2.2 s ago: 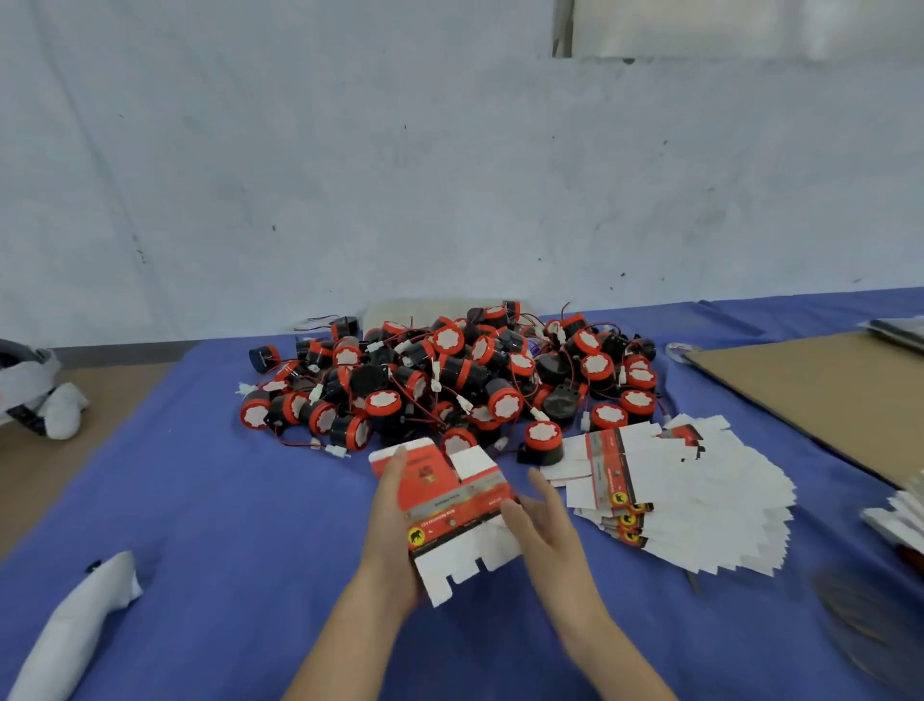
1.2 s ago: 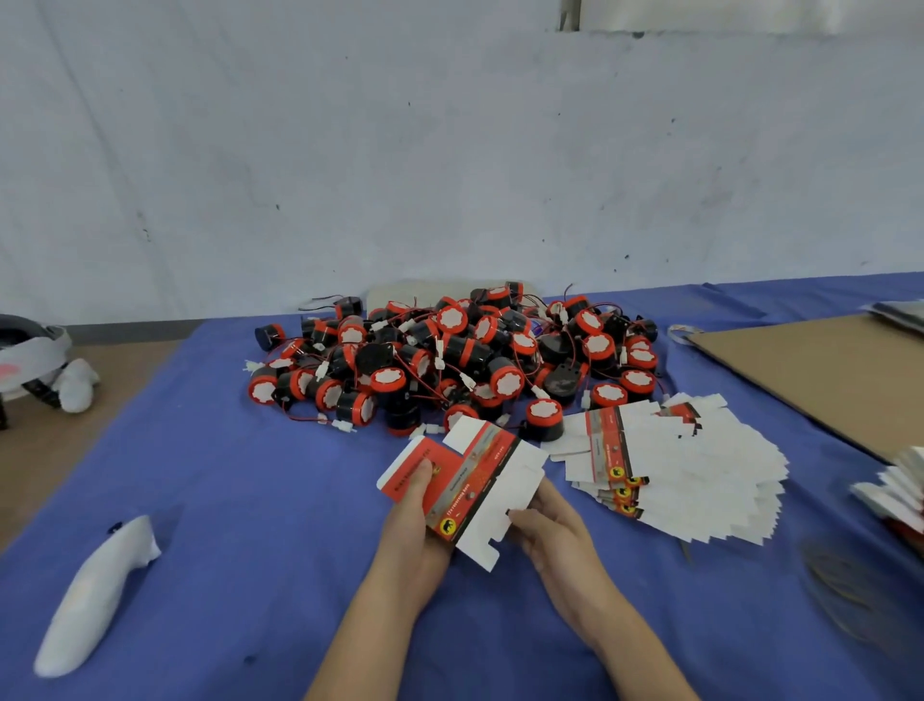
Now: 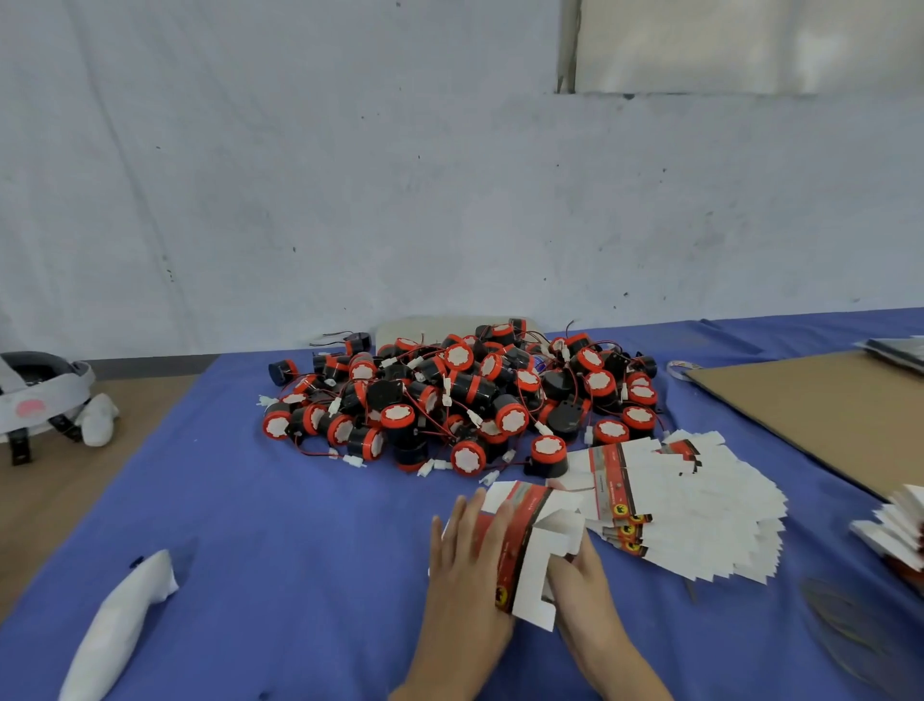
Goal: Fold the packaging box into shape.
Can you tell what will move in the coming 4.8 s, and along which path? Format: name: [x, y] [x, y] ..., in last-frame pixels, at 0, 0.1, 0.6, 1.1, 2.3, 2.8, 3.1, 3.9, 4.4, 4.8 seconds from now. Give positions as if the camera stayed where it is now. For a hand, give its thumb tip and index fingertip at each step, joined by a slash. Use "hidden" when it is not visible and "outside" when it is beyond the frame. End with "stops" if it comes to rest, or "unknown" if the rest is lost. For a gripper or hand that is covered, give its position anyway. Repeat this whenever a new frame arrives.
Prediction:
red and white packaging box: [523, 549] [525, 550] [510, 523] [524, 513] [491, 530] [483, 554] [488, 566] [490, 620] [526, 624] [512, 523]
left hand: [528, 581]/[512, 494] [533, 612]/[508, 504] [570, 573]/[480, 461] [496, 495]/[493, 443] [465, 496]/[488, 466] [464, 510]/[453, 460] [475, 516]/[465, 470] [487, 599]/[486, 562] [501, 596]/[542, 604] [535, 586]/[538, 570]
right hand: [533, 545]/[532, 503] [530, 547]/[531, 512] [541, 497]/[510, 456] [543, 485]/[514, 456] [488, 527]/[494, 464] [493, 520]/[470, 512] [501, 529]/[485, 506] [466, 638]/[486, 532] [518, 661]/[523, 538] [571, 600]/[575, 513]

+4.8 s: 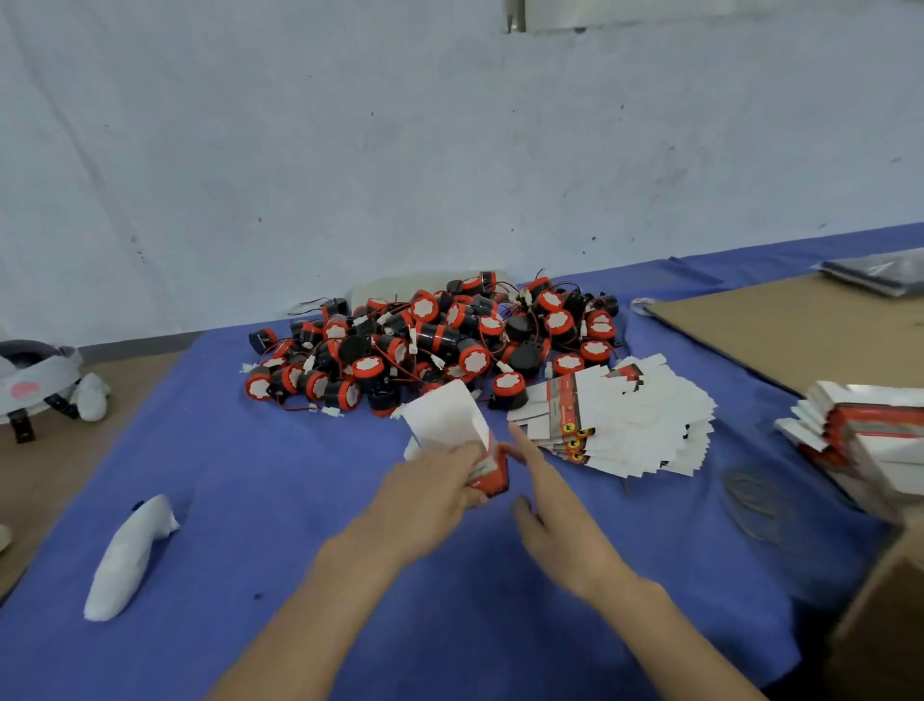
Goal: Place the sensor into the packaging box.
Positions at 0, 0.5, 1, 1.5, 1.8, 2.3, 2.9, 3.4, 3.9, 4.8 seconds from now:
red and white packaging box: [462, 441] [476, 449] [480, 476] stops
red and black wired sensor: [433, 395] [433, 395] [436, 397] [430, 383] [402, 357] [492, 384] [484, 431] [498, 375] [464, 422] [482, 474]
left hand: [480, 488]/[480, 473] [507, 467]/[496, 477] [435, 393]/[426, 406] [444, 380]/[419, 388] [411, 356]/[393, 353] [483, 404]/[466, 356] [472, 392]/[472, 387] [450, 386]/[462, 379] [443, 412]/[437, 408] [447, 486]/[453, 470]
right hand: [514, 498]/[510, 424] [565, 450]/[561, 403] [530, 473]/[521, 432] [532, 471]/[523, 432] [544, 456]/[535, 416] [476, 385]/[486, 343] [461, 441]/[457, 366] [491, 378]/[519, 352] [526, 412]/[542, 377] [478, 469]/[485, 449]

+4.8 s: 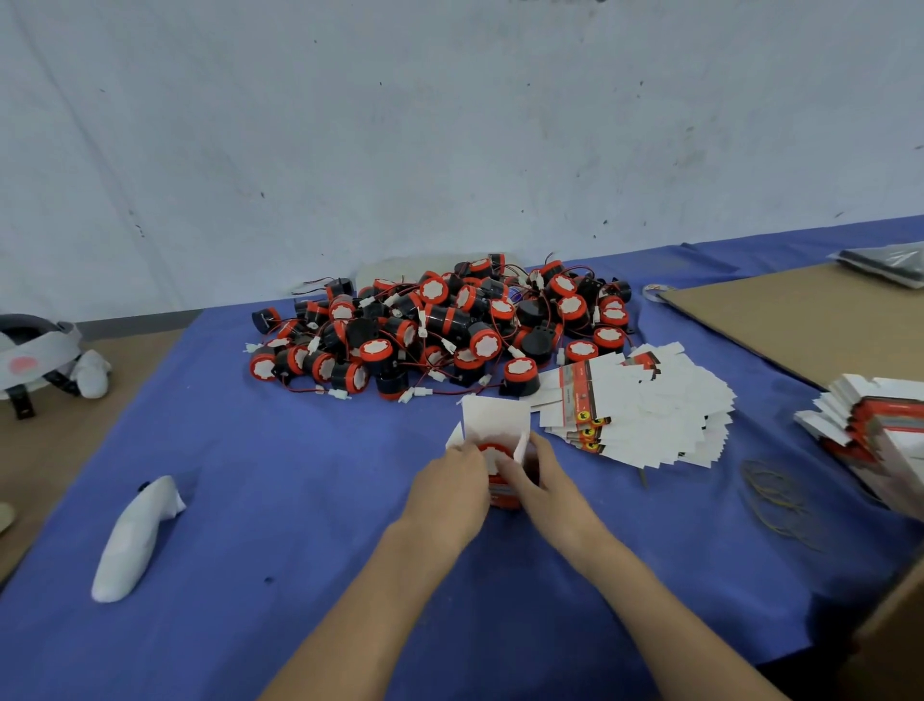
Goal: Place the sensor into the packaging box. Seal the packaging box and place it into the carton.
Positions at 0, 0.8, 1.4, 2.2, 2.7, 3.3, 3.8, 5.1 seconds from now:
red and white packaging box: [495, 460] [495, 461] [499, 459] [478, 469] [460, 478] [470, 491] [462, 500] [463, 507]
red and black wired sensor: [494, 461] [491, 464] [491, 464] [477, 475] hidden hidden hidden hidden
left hand: [460, 473]/[466, 456] [456, 503]/[483, 457] [450, 498]/[464, 465] [427, 446]/[439, 423] [446, 453]/[453, 440] [446, 471]/[463, 458] [423, 499]/[457, 478] [436, 519]/[456, 493]
right hand: [493, 457]/[499, 436] [504, 453]/[512, 460] [502, 456]/[513, 456] [486, 456]/[523, 413] [476, 469]/[480, 467] [492, 470]/[486, 451] [490, 496]/[484, 450] [488, 515]/[469, 496]

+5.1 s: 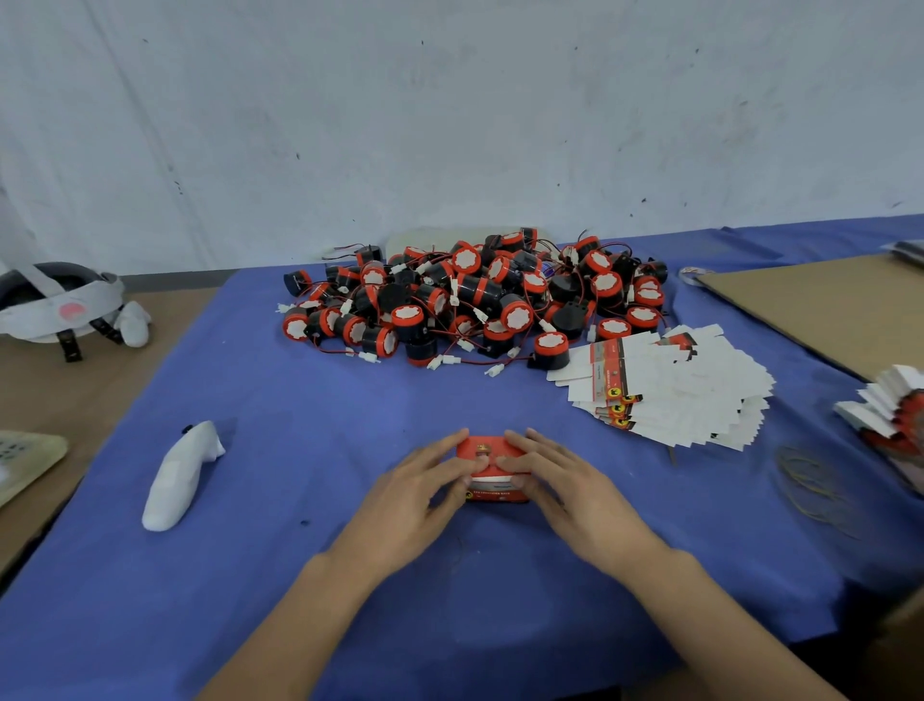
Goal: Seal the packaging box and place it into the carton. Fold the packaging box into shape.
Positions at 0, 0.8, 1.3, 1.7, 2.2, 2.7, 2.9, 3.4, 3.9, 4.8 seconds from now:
red and white packaging box: [492, 470] [516, 463] outside hidden hidden hidden hidden hidden hidden hidden
red and white packaging box: [609, 369] [609, 369] [609, 369] [609, 369] [607, 376] [606, 381] [610, 376] [532, 402] [522, 431] [504, 424]
left hand: [467, 479]/[486, 456] [503, 437]/[507, 436] outside [647, 387]/[649, 369] [488, 430]/[496, 423] [500, 438]/[507, 424] [502, 436]/[510, 420] [524, 389]/[543, 393] [518, 410]/[535, 377] [466, 371]/[490, 351]
right hand: [517, 480]/[498, 461] [542, 444]/[523, 440] unknown

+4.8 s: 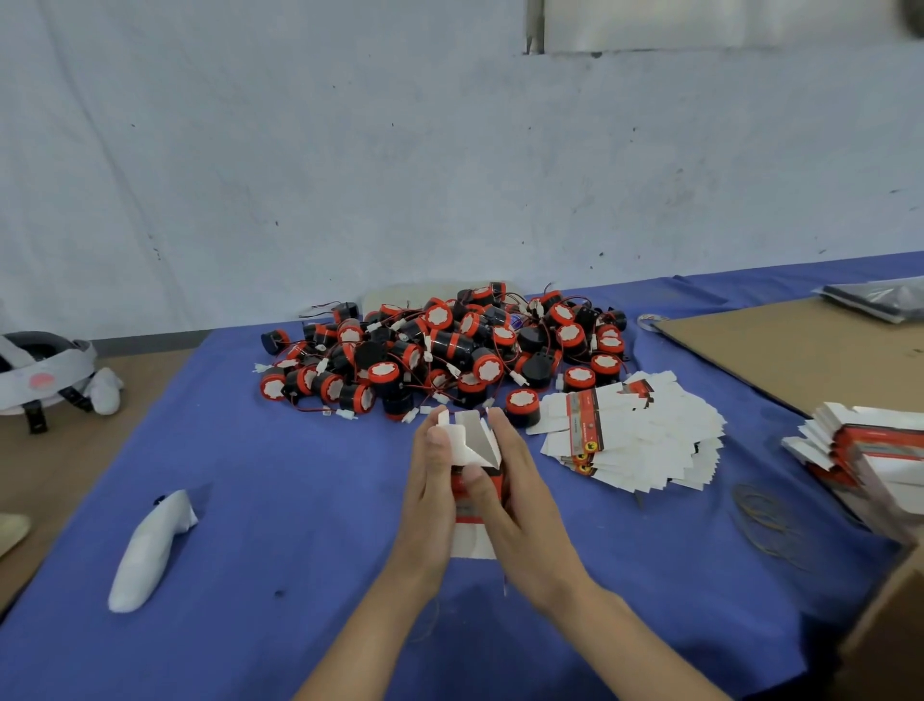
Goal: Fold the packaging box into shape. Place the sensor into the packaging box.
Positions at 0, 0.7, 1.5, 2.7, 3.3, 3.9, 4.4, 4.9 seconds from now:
red and white packaging box: [475, 480] [481, 484] [482, 505] [505, 494] [455, 455] [472, 488] stops
left hand: [437, 432]/[461, 408] [456, 434]/[466, 403] [467, 457]/[486, 420] [482, 464]/[521, 468] [481, 493]/[512, 473] [443, 442]/[470, 438] [532, 406]/[531, 369] [533, 422]/[509, 382]
right hand: [470, 462]/[490, 406] [489, 463]/[480, 446] [483, 481]/[466, 448] [500, 482]/[498, 423] [504, 476]/[515, 422] [512, 468]/[516, 434] [587, 453]/[565, 451] [583, 453]/[573, 448]

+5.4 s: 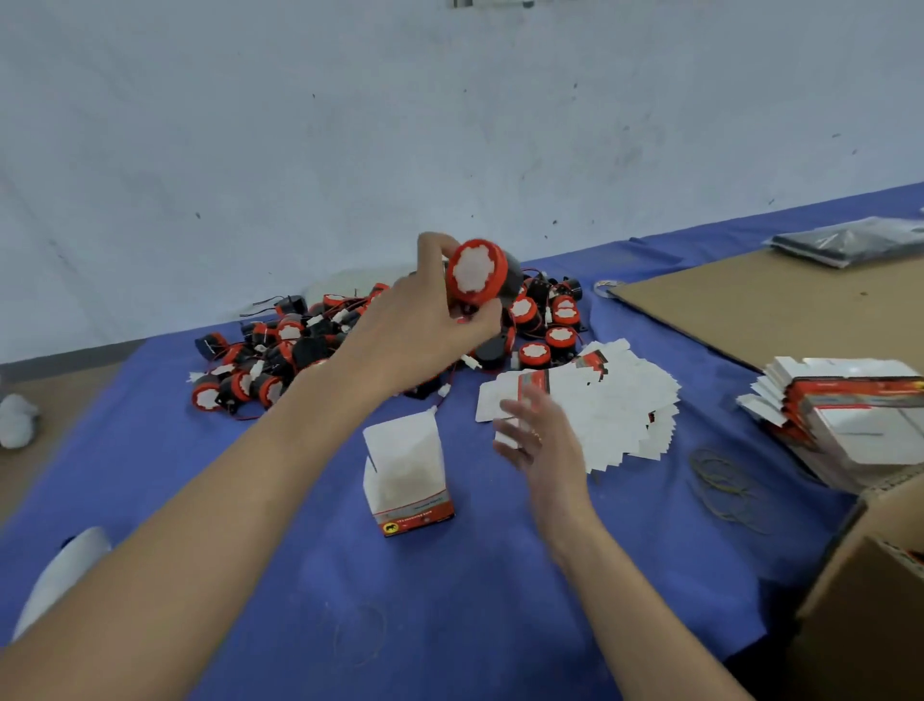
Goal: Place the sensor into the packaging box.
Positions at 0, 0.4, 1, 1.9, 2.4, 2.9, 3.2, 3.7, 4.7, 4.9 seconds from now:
red and black wired sensor: [481, 273] [437, 453] [386, 465] [409, 423] [419, 426] [369, 441] [266, 510] [258, 516] [266, 517] [266, 518]
left hand: [494, 304]/[459, 256] [419, 401]/[423, 396] [391, 410]/[406, 416] [374, 428]/[389, 424] [364, 433]/[375, 419] [356, 456]/[352, 440] [255, 514]/[270, 523] [252, 520]/[275, 508] [259, 521]/[280, 509] [259, 523]/[280, 511]
right hand: [536, 391]/[515, 382] [431, 404]/[410, 420] [355, 460]/[367, 405] [442, 412]/[442, 386] [453, 418]/[445, 393] [406, 440]/[405, 408] [491, 478]/[491, 448] [472, 503]/[464, 470] [440, 524]/[428, 464] [441, 524]/[428, 467]

